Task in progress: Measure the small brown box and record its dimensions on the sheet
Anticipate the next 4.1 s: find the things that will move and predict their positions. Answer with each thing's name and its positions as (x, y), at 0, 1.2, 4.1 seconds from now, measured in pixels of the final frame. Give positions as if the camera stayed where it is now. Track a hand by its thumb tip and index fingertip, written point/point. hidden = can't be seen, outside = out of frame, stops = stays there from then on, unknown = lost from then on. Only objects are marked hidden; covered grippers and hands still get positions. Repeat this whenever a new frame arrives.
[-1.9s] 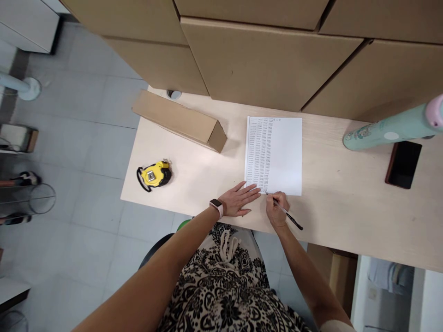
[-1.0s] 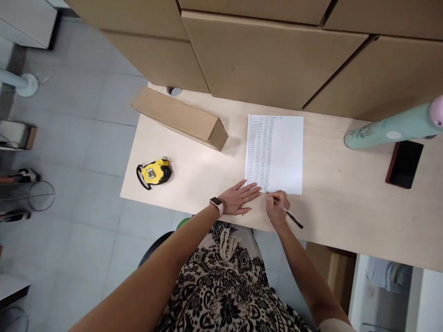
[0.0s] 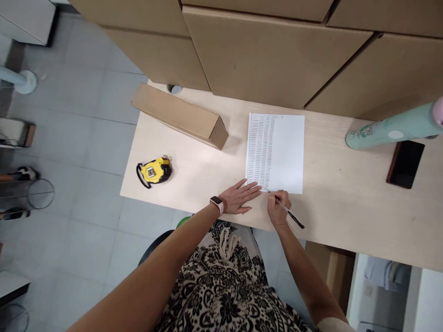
small brown cardboard box: (181, 116) (181, 116) (203, 185)
black pen: (287, 211) (289, 212) (254, 198)
left hand: (251, 209)/(262, 192) (251, 208)/(263, 192) (189, 192)/(193, 187)
right hand: (273, 193)/(274, 198) (274, 192)/(276, 195) (226, 240)/(228, 233)

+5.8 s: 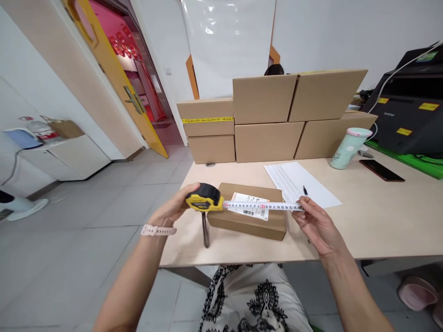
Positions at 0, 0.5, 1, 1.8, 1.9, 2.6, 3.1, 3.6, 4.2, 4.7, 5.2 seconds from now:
yellow and black tape measure: (205, 198) (199, 191) (199, 190) (200, 189) (199, 192) (195, 197) (194, 198) (194, 198) (194, 198) (194, 212) (224, 297)
left hand: (201, 183)/(205, 191) (196, 176)/(197, 184) (200, 193)/(199, 185) (199, 192)/(199, 185) (199, 194)/(197, 187) (194, 200)/(192, 195) (193, 199)/(193, 194) (193, 199)/(192, 195) (192, 200)/(192, 196) (186, 219)/(188, 207) (199, 295)/(243, 256)
right hand: (299, 200)/(299, 201) (281, 207)/(283, 204) (280, 210)/(282, 206) (277, 222)/(285, 203) (278, 218)/(285, 199) (283, 200)/(281, 196) (283, 201)/(282, 197) (284, 201)/(282, 197) (284, 202)/(282, 197) (299, 186)/(300, 180) (264, 178)/(263, 176)

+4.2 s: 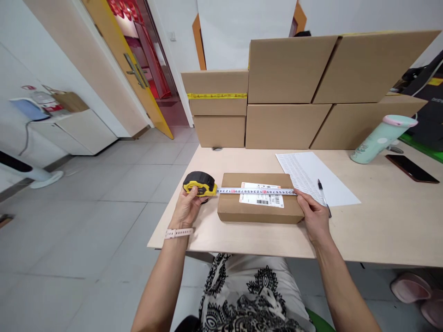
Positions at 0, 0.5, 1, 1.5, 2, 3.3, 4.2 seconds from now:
yellow and black tape measure: (199, 184) (199, 202) (231, 295) (259, 284) (269, 295) (274, 298) (203, 262)
left hand: (198, 187)/(197, 181) (190, 209)/(193, 195) (204, 296)/(252, 254) (245, 278)/(272, 263) (253, 266)/(290, 282) (262, 252)/(300, 284) (204, 224)/(207, 216)
right hand: (298, 197)/(295, 191) (322, 182)/(322, 175) (279, 170)/(277, 167) (258, 171)/(256, 172) (256, 173)/(257, 177) (257, 173)/(257, 177) (309, 203)/(301, 196)

